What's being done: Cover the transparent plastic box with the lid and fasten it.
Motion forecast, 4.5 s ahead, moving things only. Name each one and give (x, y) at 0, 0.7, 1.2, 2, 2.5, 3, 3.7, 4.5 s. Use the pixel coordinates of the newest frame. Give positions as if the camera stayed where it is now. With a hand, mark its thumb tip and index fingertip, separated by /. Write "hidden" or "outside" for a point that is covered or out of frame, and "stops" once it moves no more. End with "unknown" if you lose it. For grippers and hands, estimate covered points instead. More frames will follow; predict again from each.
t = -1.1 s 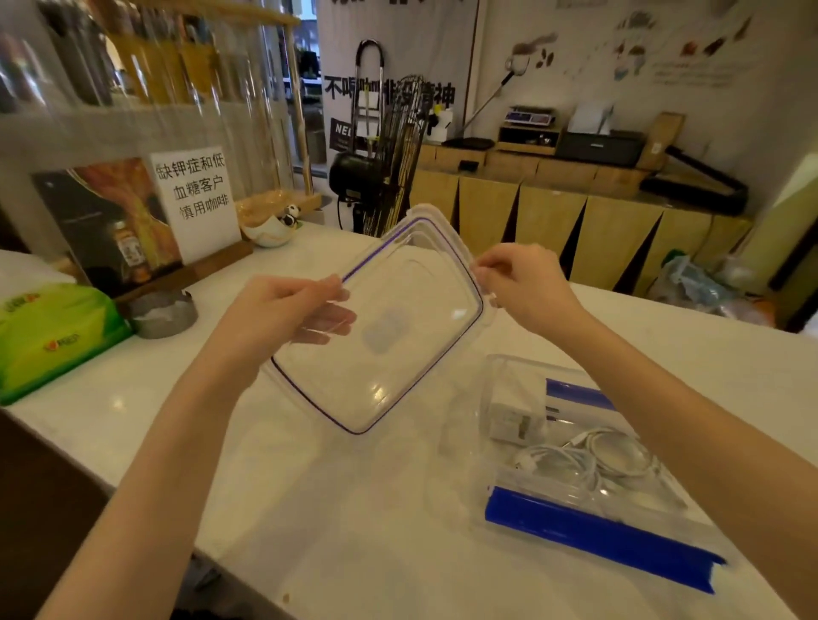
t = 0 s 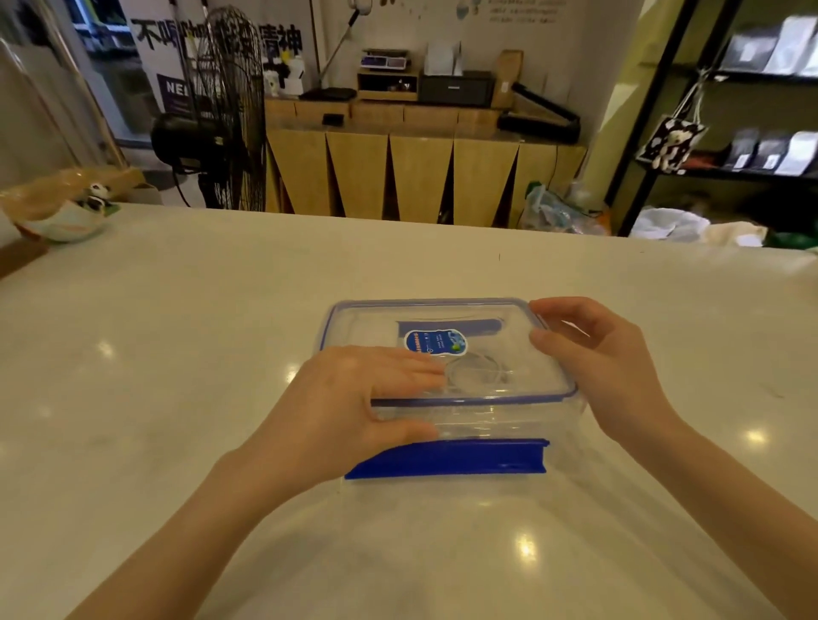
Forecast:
clear plastic lid with blue rim: (445, 352) (421, 358) (410, 368) stops
left hand: (447, 437)/(447, 369) (417, 437)/(421, 380) (401, 451)/(408, 400) (394, 455)/(401, 396) (384, 491)/(400, 393) (390, 453)/(400, 388) (389, 306)/(390, 289) (374, 302)/(374, 296)
right hand: (533, 323)/(534, 298) (508, 328)/(509, 305) (501, 341)/(484, 332) (442, 438)/(430, 392) (452, 481)/(423, 396) (457, 440)/(424, 392) (436, 290)/(428, 275) (432, 301)/(432, 291)

